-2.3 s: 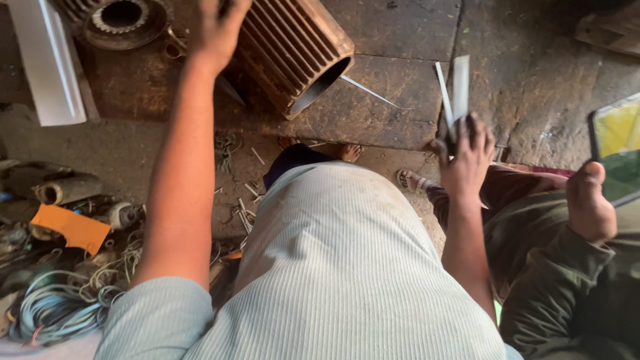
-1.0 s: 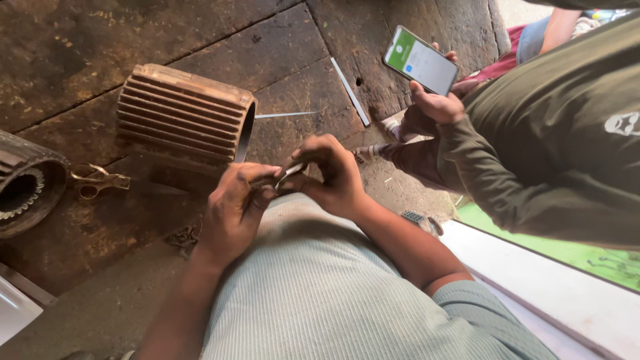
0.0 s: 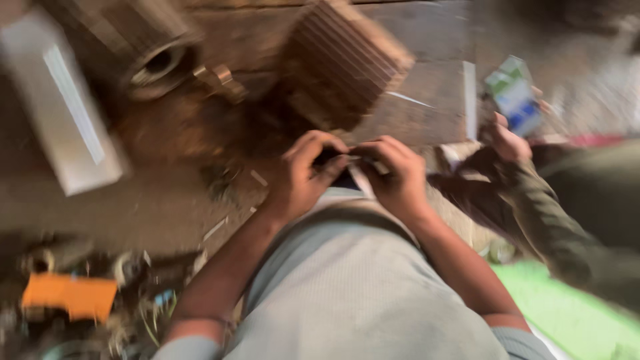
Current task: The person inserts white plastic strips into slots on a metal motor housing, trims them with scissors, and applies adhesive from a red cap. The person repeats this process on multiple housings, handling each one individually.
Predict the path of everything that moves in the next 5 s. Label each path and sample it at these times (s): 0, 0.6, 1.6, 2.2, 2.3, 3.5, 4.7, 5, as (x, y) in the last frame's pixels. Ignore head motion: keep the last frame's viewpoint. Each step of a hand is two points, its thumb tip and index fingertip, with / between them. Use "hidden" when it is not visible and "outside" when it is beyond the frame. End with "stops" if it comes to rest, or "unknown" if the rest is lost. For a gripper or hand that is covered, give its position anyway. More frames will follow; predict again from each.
wide white plastic strip: (360, 178) (255, 192) hidden (404, 99) (401, 99) (425, 141) (383, 106) (377, 104)
brass-handled scissors: (230, 86) (230, 86) (462, 147) (454, 103) (450, 104) (480, 98) stops
left hand: (345, 158)/(340, 149) (251, 177)/(251, 170) (422, 126)/(429, 119) (417, 121)/(427, 103) (411, 122)/(422, 106) (382, 134)/(382, 120) (328, 163)/(321, 153) (332, 131)/(298, 86)
right hand: (358, 160)/(356, 149) (269, 176)/(264, 162) (448, 141)/(450, 139) (436, 95)/(444, 92) (436, 97)/(439, 94) (384, 141)/(392, 120) (356, 107)/(362, 96) (362, 111)/(368, 100)

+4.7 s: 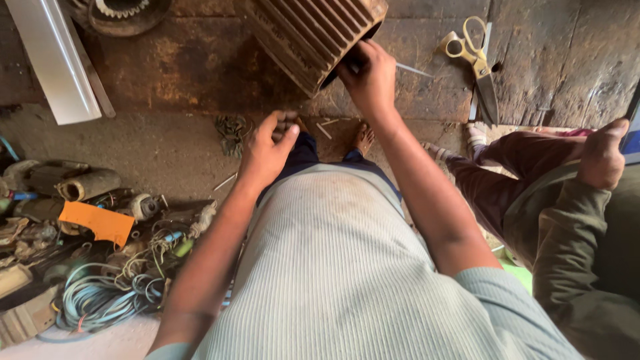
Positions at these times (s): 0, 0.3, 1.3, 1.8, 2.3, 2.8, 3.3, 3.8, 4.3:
brown finned motor housing: (315, 32) (315, 32) (392, 40) (394, 48) (393, 51) (347, 33) (323, 21) (323, 21) (323, 27)
wide white plastic strip: (352, 66) (346, 63) (338, 55) (335, 51) (326, 50) (349, 54) (379, 59) stops
brass-handled scissors: (481, 68) (481, 68) hidden hidden hidden (482, 55) (516, 56) (420, 119) (387, 124)
left hand: (295, 127)/(292, 115) (300, 90)/(245, 31) (270, 86)/(239, 53) (262, 47)/(255, 24) (298, 64)/(302, 43) (283, 51)/(296, 41) (289, 91)/(290, 79) (371, 115)/(383, 99) (359, 100)/(380, 82)
right hand: (335, 67)/(344, 54) (343, 72)/(350, 59) (465, 55)/(452, 53) (430, 87)/(429, 76) (399, 84)/(411, 73) (482, 70)/(505, 53) (508, 66)/(521, 52) (423, 146)/(417, 149) (390, 143)/(389, 165)

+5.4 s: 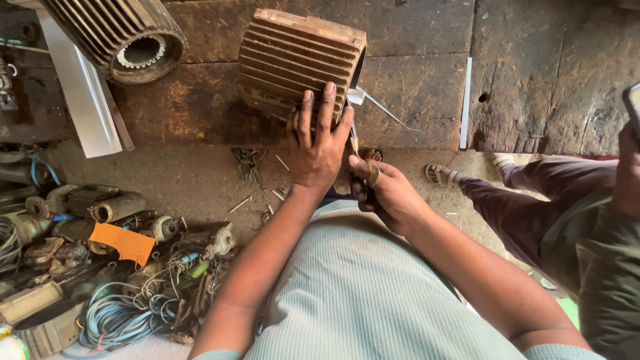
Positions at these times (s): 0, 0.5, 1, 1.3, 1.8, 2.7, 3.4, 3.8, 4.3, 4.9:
brown finned motor housing: (302, 68) (303, 68) (302, 68) (302, 68) (329, 69) (295, 63) stops
wide white plastic strip: (356, 96) (356, 96) (356, 96) (356, 96) (366, 100) (226, 54) (303, 54) (367, 76) (317, 56) (350, 69)
brass-handled scissors: (354, 143) (353, 139) (402, 156) (490, 101) (478, 94) (480, 86) (477, 90) (522, 1) (482, 97) (418, 138)
left hand: (343, 123)/(350, 107) (340, 124)/(351, 106) (332, 140)/(339, 127) (240, 101)/(233, 94) (280, 64)/(290, 56) (209, 42)/(207, 44) (267, 59)/(270, 54) (315, 72)/(316, 64) (375, 43)/(374, 29) (410, 46)/(404, 32)
right hand: (355, 158)/(359, 177) (359, 153)/(360, 172) (405, 179)/(415, 186) (489, 124)/(505, 123) (371, 101)/(373, 87) (462, 111)/(479, 96) (482, 106)/(470, 111) (468, 72)/(472, 63) (467, 153)/(438, 131) (404, 186)/(399, 166)

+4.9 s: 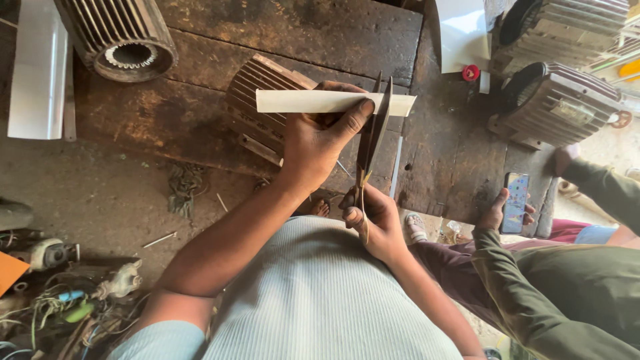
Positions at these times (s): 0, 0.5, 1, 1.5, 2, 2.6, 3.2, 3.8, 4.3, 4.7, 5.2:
wide white plastic strip: (335, 102) (341, 109) (347, 112) (338, 153) (313, 144) (297, 144) (324, 178) (289, 184) (281, 193) (304, 189) (298, 181)
brass-handled scissors: (364, 170) (369, 178) (381, 173) (429, 180) (434, 162) stops
thin tapered white plastic sliver: (344, 168) (344, 168) (344, 168) (344, 168) (344, 168) (372, 134) stops
left hand: (367, 108)/(364, 100) (374, 115)/(373, 109) (386, 122)/(384, 116) (338, 136)/(340, 130) (326, 133)/(330, 122) (313, 131)/(315, 127) (336, 171)/(337, 159) (311, 178)/(314, 169) (305, 180)/(306, 175) (329, 179)/(333, 174) (322, 170)/(325, 163)
right hand: (346, 215)/(343, 203) (346, 211)/(352, 210) (359, 207)/(361, 209) (420, 200)/(431, 199) (429, 186)/(440, 186) (361, 154)/(363, 145) (351, 167)/(351, 158) (323, 181)/(328, 179) (316, 193)/(321, 185) (340, 194)/(344, 187) (332, 181)/(334, 171)

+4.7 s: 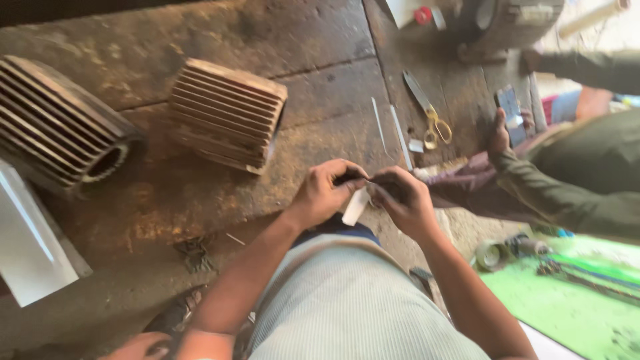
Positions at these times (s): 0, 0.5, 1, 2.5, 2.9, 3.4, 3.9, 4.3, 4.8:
wide white plastic strip: (356, 205) (354, 199) (321, 120) (321, 136) (312, 133) (319, 156) (279, 140) stops
brass-handled scissors: (430, 113) (430, 113) (422, 104) (369, 145) (365, 122) (370, 135) stops
left hand: (363, 181)/(362, 174) (354, 176)/(353, 169) (352, 123)/(351, 123) (340, 162)/(342, 147) (342, 151)/(345, 146) (308, 157)/(308, 148) (260, 193)/(252, 183) (246, 211)/(240, 204) (243, 197)/(240, 193)
right hand: (375, 187)/(375, 179) (366, 181)/(365, 171) (399, 127)/(399, 108) (359, 148)/(352, 135) (354, 121)/(356, 116) (322, 167)/(319, 143) (272, 140)/(271, 130) (265, 133)/(267, 126) (273, 147)/(276, 128)

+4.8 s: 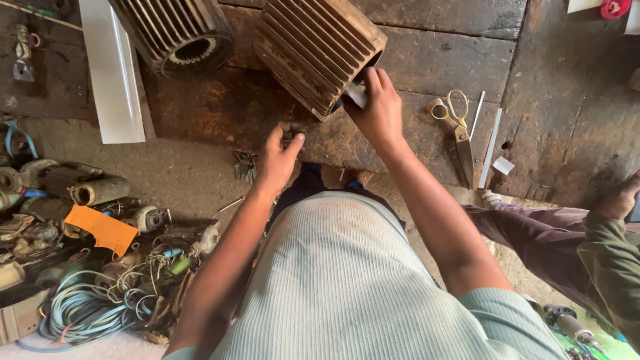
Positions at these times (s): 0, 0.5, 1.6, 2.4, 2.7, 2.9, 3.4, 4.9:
brown finned motor housing: (320, 55) (320, 55) (378, 78) (386, 91) (389, 96) (341, 81) (319, 80) (305, 80)
wide white plastic strip: (355, 94) (355, 88) hidden (337, 107) hidden hidden hidden hidden
left hand: (300, 136)/(299, 131) (287, 94)/(249, 60) (285, 112)/(287, 119) (306, 103)/(314, 100) (301, 105)/(311, 97) (276, 86)/(293, 80) (268, 63)/(273, 53) (260, 78)/(256, 67)
right hand: (350, 99)/(362, 80) (357, 97)/(364, 90) (431, 91)/(427, 85) (437, 110)/(438, 100) (444, 111)/(442, 106) (433, 111)/(426, 104) (363, 116)/(366, 102) (343, 105)/(350, 93)

